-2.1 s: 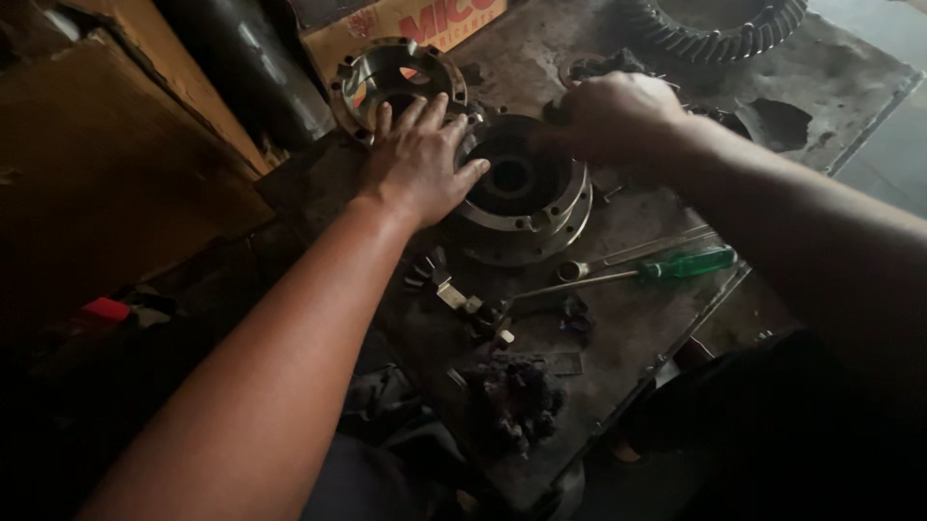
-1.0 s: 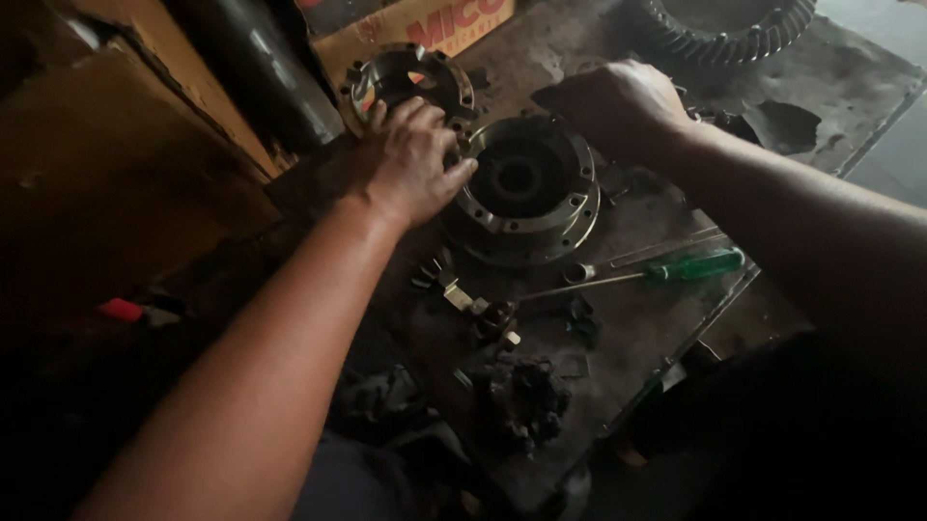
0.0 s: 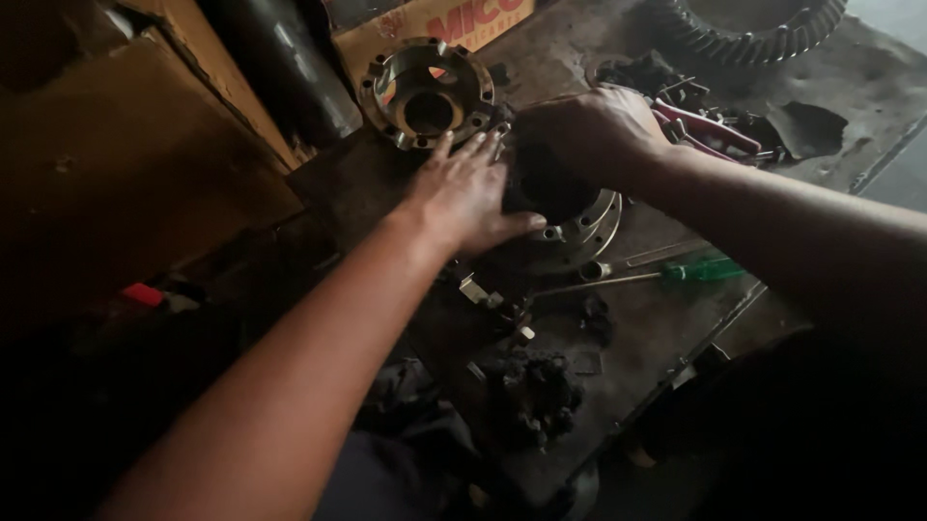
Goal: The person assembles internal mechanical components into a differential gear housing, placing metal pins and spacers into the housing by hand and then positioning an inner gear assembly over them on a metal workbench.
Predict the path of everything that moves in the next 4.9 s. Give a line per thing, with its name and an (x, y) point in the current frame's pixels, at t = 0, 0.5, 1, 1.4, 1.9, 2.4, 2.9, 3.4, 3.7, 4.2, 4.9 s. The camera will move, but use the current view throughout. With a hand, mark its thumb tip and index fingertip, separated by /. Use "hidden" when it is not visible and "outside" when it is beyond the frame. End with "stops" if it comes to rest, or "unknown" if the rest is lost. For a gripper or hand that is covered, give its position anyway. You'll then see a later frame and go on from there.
left hand: (540, 223)/(498, 154) (530, 184)/(488, 164) (486, 188)/(477, 168) (472, 162)/(460, 158) (489, 134)/(480, 145) (493, 121)/(462, 143) (480, 138)/(464, 148) (487, 118)/(449, 171) (478, 114)/(452, 163) (481, 117)/(448, 164) (468, 139)/(459, 151)
right hand: (542, 134)/(519, 121) (511, 180)/(502, 124) (525, 123)/(522, 91) (490, 201)/(466, 135) (472, 242)/(478, 166) (486, 234)/(479, 149) (476, 212)/(476, 128) (487, 219)/(478, 131) (474, 221)/(476, 126) (476, 253)/(475, 170) (467, 240)/(458, 151)

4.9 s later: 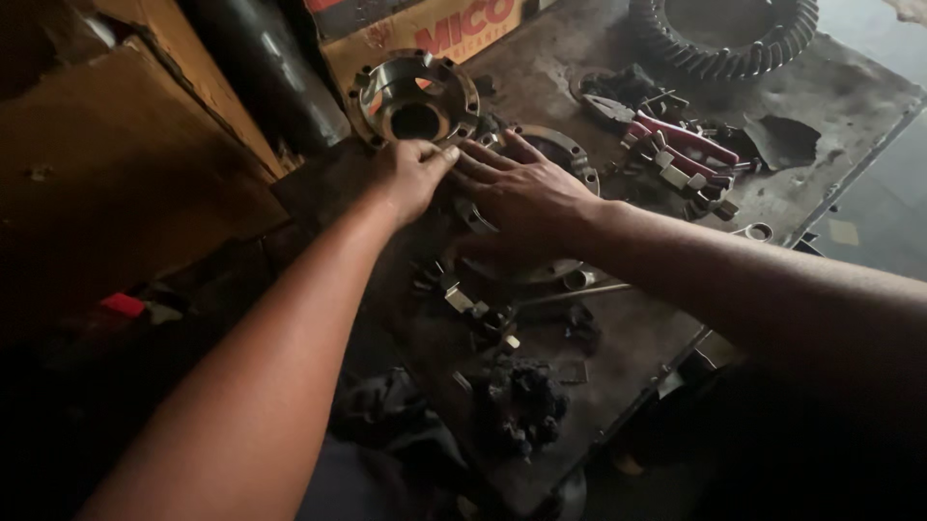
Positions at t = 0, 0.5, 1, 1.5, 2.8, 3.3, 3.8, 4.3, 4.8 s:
left hand: (455, 151)/(447, 162) (453, 160)/(445, 167) (448, 161)/(442, 171) (442, 150)/(441, 166) (467, 116)/(477, 130) (471, 119)/(471, 108) (463, 113)/(474, 110) (474, 113)/(452, 167) (468, 118)/(470, 151)
right hand: (453, 250)/(445, 163) (466, 228)/(449, 166) (459, 250)/(455, 167) (462, 269)/(441, 191) (470, 265)/(458, 172) (466, 232)/(466, 137) (475, 246)/(492, 202) (470, 249)/(493, 202) (468, 241)/(457, 154)

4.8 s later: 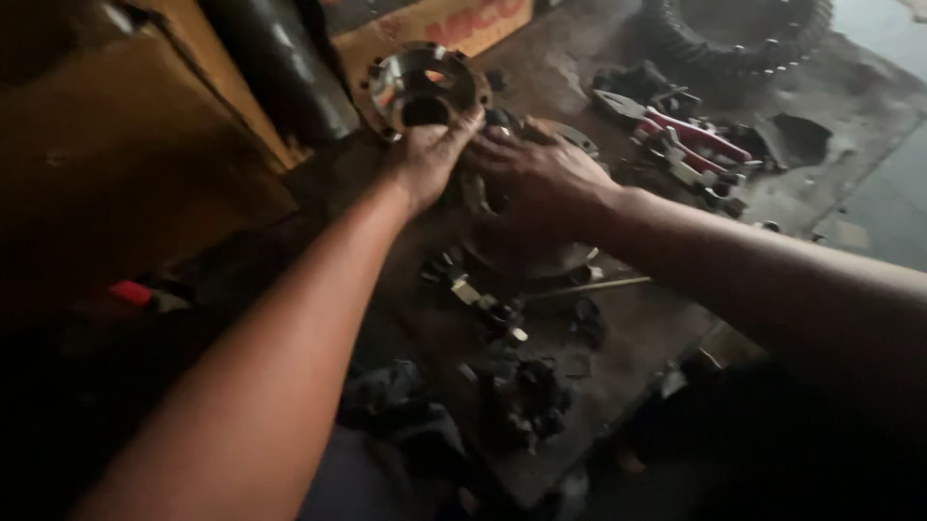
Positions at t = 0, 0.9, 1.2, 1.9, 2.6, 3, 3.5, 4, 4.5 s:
left hand: (476, 112)/(477, 145) (479, 108)/(458, 165) (479, 109)/(480, 138) (479, 112)/(471, 161) (471, 111)/(480, 115) (474, 107)/(477, 112) (474, 111)/(483, 102) (479, 106)/(473, 126) (466, 111)/(443, 164)
right hand: (474, 234)/(464, 148) (470, 257)/(453, 183) (475, 249)/(477, 167) (484, 270)/(476, 198) (466, 278)/(472, 195) (473, 285)/(459, 190) (473, 255)/(459, 177) (472, 244)/(477, 157) (466, 220)/(470, 127)

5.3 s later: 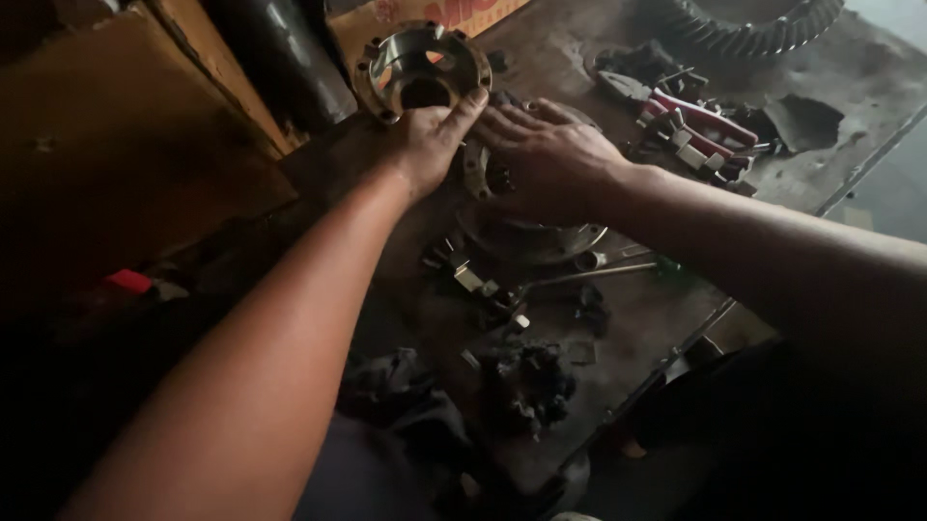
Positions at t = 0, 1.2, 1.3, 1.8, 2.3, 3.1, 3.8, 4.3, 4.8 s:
left hand: (475, 99)/(449, 152) (477, 116)/(474, 150) (477, 113)/(483, 150) (481, 112)/(484, 142) (476, 119)/(474, 139) (469, 101)/(479, 131) (472, 103)/(486, 131) (471, 108)/(483, 144) (474, 113)/(473, 147)
right hand: (473, 211)/(473, 115) (491, 231)/(477, 144) (488, 214)/(479, 119) (484, 224)/(476, 126) (489, 247)/(465, 174) (481, 244)/(448, 164) (475, 241)/(447, 171) (475, 234)/(458, 155) (475, 225)/(452, 127)

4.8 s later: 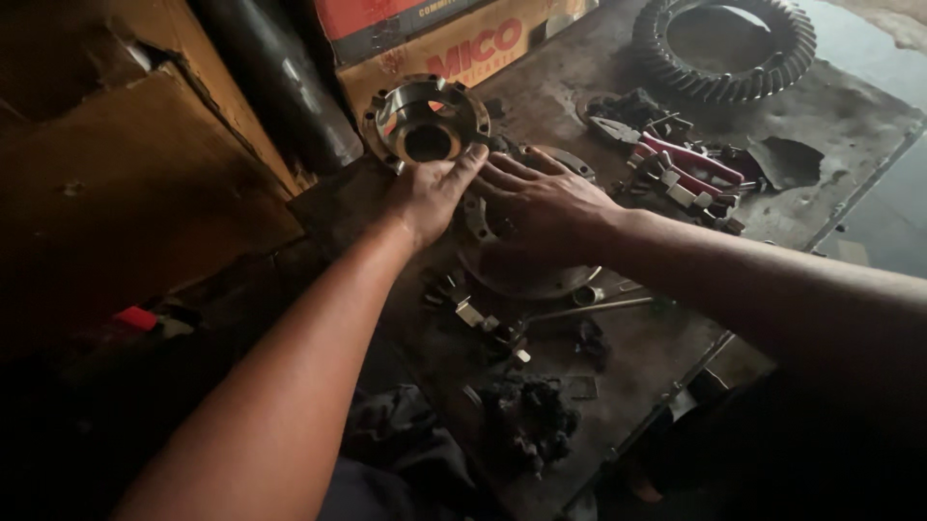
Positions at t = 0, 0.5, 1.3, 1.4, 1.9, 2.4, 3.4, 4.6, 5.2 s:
left hand: (477, 153)/(475, 183) (475, 154)/(468, 199) (494, 175)/(480, 157) (492, 179)/(479, 166) (475, 179)/(455, 183) (474, 176)/(465, 173) (508, 164)/(492, 175) (512, 154)/(495, 168) (510, 145)/(494, 164)
right hand: (480, 258)/(456, 167) (483, 285)/(455, 199) (485, 251)/(478, 216) (480, 248)/(471, 207) (491, 245)/(466, 200) (503, 209)/(491, 194) (508, 228)/(509, 203) (496, 217)/(509, 199) (502, 214)/(514, 194)

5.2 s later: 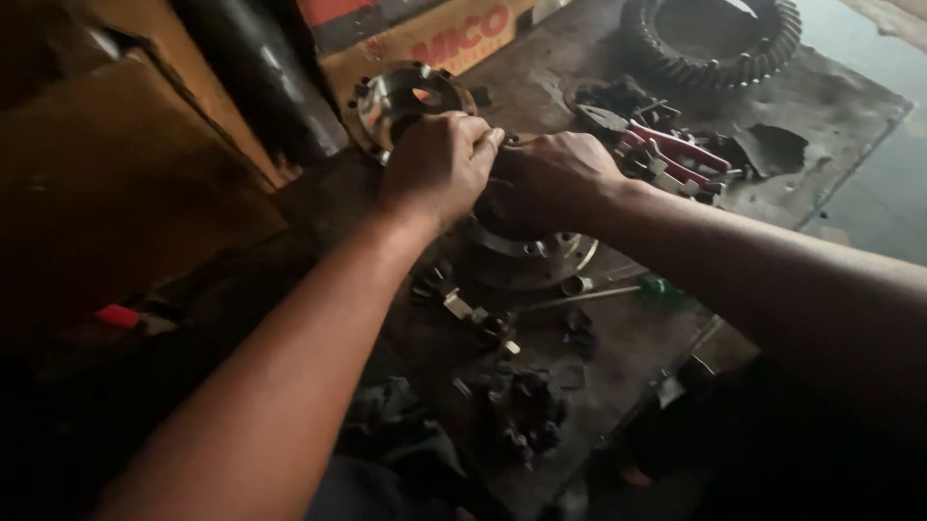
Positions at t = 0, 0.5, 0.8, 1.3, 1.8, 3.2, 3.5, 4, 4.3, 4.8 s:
left hand: (500, 134)/(484, 154) (476, 190)/(467, 176) (471, 179)/(460, 165) (461, 141)/(441, 180) (465, 128)/(451, 177) (468, 130)/(442, 182) (469, 133)/(461, 174) (472, 134)/(461, 181) (462, 123)/(460, 173) (457, 123)/(448, 179)
right hand: (492, 204)/(505, 184) (488, 181)/(463, 125) (483, 214)/(466, 143) (485, 242)/(492, 188) (457, 259)/(446, 176) (479, 216)/(464, 173) (493, 216)/(458, 173) (488, 172)/(473, 160) (485, 188)/(459, 176) (474, 190)/(459, 167)

